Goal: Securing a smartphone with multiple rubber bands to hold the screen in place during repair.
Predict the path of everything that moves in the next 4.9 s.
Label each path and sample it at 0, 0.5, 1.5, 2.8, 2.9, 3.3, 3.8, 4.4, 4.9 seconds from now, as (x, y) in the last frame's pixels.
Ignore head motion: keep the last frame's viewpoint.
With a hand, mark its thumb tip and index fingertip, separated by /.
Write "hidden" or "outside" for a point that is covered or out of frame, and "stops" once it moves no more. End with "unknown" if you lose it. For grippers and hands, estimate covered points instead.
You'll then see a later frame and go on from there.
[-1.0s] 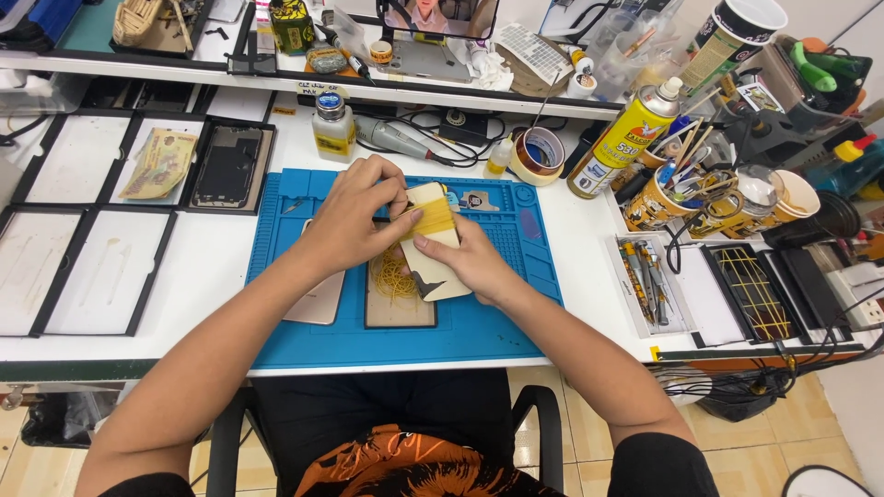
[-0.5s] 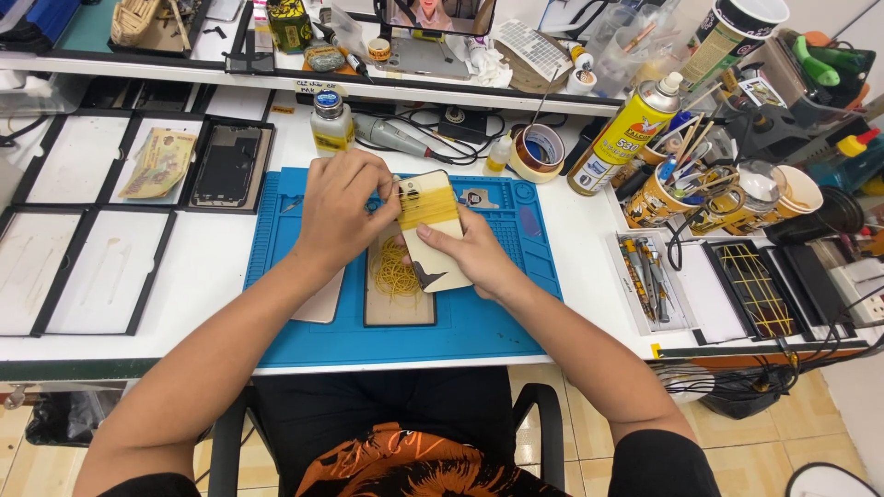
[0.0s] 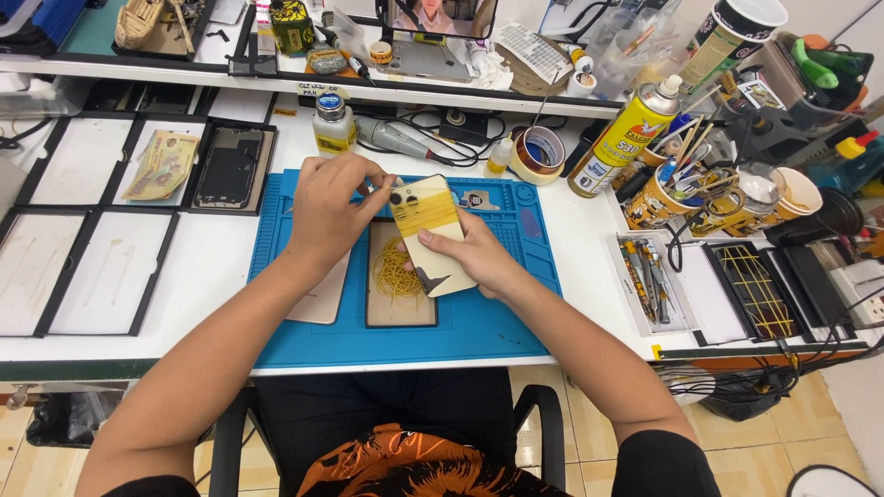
cream-gold smartphone: (432, 236) (421, 258) (441, 224) (448, 216) (449, 217) (448, 219) (434, 238) stops
yellow rubber band: hidden hidden hidden (398, 261) (396, 260) (397, 206) (413, 205) stops
left hand: (386, 174)/(379, 185) (391, 185)/(381, 187) (369, 155)/(364, 151) (394, 268)/(405, 234) (390, 266)/(408, 230) (386, 219)/(402, 205) (407, 208)/(406, 200) (400, 202)/(399, 197) (404, 197)/(403, 191)
right hand: (420, 229)/(417, 220) (403, 258)/(397, 248) (418, 212)/(421, 203) (428, 205)/(433, 196) (426, 205)/(430, 195) (426, 206)/(430, 199) (406, 234)/(410, 225) (414, 226)/(417, 218) (406, 232)/(410, 224)

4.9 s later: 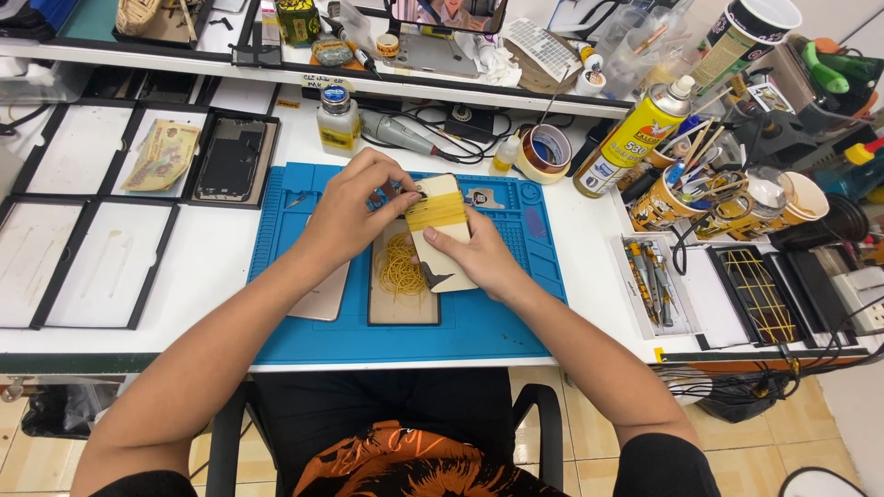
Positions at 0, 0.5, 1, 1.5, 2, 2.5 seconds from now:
cream-gold smartphone: (442, 233) (442, 233) (445, 231) (448, 229) (438, 241) (433, 252)
left hand: (413, 195)/(412, 189) (413, 200)/(412, 195) (410, 200)/(409, 197) (421, 214)/(413, 212) (414, 204)/(382, 220) (390, 160)/(367, 198)

